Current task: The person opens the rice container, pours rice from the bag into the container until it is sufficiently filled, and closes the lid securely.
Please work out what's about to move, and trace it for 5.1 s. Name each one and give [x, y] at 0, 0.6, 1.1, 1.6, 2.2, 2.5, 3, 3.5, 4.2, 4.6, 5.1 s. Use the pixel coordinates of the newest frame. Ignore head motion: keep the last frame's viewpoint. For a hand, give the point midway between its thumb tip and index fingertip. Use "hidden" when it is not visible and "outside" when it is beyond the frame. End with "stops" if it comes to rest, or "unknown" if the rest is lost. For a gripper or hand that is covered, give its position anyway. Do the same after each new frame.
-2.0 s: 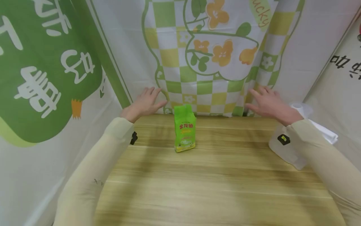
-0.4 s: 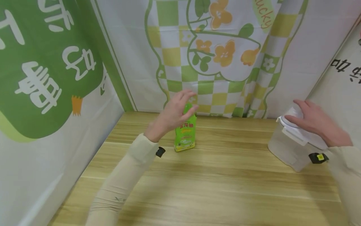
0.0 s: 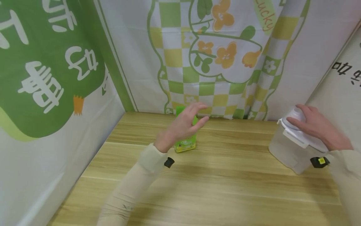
translucent rice container with white lid: [295, 142] [294, 142] [290, 140] [282, 138] [269, 135] [263, 134] [250, 138] [238, 141] [230, 145] stops
left hand: [202, 113] [215, 128] [222, 135] [226, 136] [228, 137] [226, 136] [224, 133] [217, 132] [211, 135] [210, 136] [208, 134]
right hand: [285, 112] [284, 112] [281, 111] [277, 111] [268, 108] [262, 108] [247, 114] [231, 120] [215, 126] [213, 126] [217, 125]

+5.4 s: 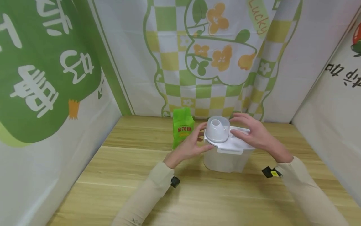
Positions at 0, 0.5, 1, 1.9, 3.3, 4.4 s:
right hand: [225, 128] [235, 134] [234, 140] [235, 137] [235, 139] [234, 141]

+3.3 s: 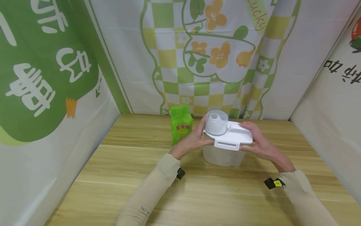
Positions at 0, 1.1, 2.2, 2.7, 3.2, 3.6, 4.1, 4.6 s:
left hand: [208, 127] [207, 130] [209, 125] [207, 122] [206, 115] [206, 112] stops
right hand: [233, 137] [232, 138] [241, 131] [240, 132] stops

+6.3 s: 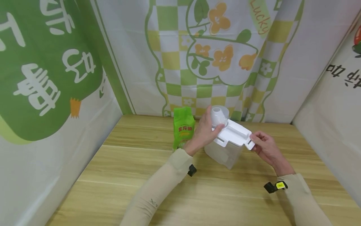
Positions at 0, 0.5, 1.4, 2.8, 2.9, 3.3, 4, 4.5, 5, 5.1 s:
translucent rice container with white lid: [226, 139] [226, 139] [227, 141] [225, 148] [223, 148] [219, 148] [214, 148] [212, 148] stops
left hand: [211, 115] [212, 120] [219, 134] [223, 139] [221, 140] [212, 139] [204, 135] stops
right hand: [245, 136] [243, 133] [241, 138] [237, 145] [237, 142] [239, 137] [229, 146] [227, 145] [225, 147] [225, 148]

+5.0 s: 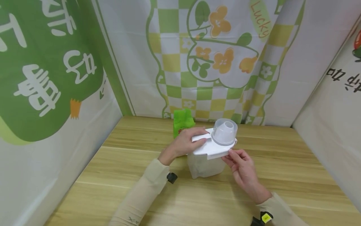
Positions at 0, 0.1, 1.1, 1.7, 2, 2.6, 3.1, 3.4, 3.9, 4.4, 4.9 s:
translucent rice container with white lid: [210, 151] [210, 151] [209, 152] [209, 153] [208, 153] [209, 153] [209, 154] [209, 155] [208, 157] [206, 159] [210, 158]
left hand: [202, 137] [201, 138] [201, 139] [201, 139] [201, 139] [201, 139] [201, 141] [200, 141] [198, 142] [196, 144] [199, 140]
right hand: [225, 149] [224, 150] [224, 152] [224, 152] [224, 152] [224, 152] [223, 154] [225, 154] [235, 146] [232, 143] [230, 145]

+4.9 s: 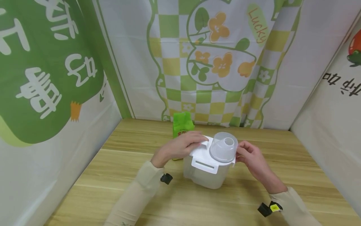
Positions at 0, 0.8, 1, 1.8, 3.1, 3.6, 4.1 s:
translucent rice container with white lid: [209, 160] [214, 159] [215, 158] [216, 157] [217, 156] [218, 157] [220, 158]
left hand: [198, 142] [205, 138] [205, 137] [208, 135] [208, 136] [206, 138] [205, 140]
right hand: [229, 147] [232, 150] [233, 152] [234, 159] [235, 156] [239, 155] [243, 150]

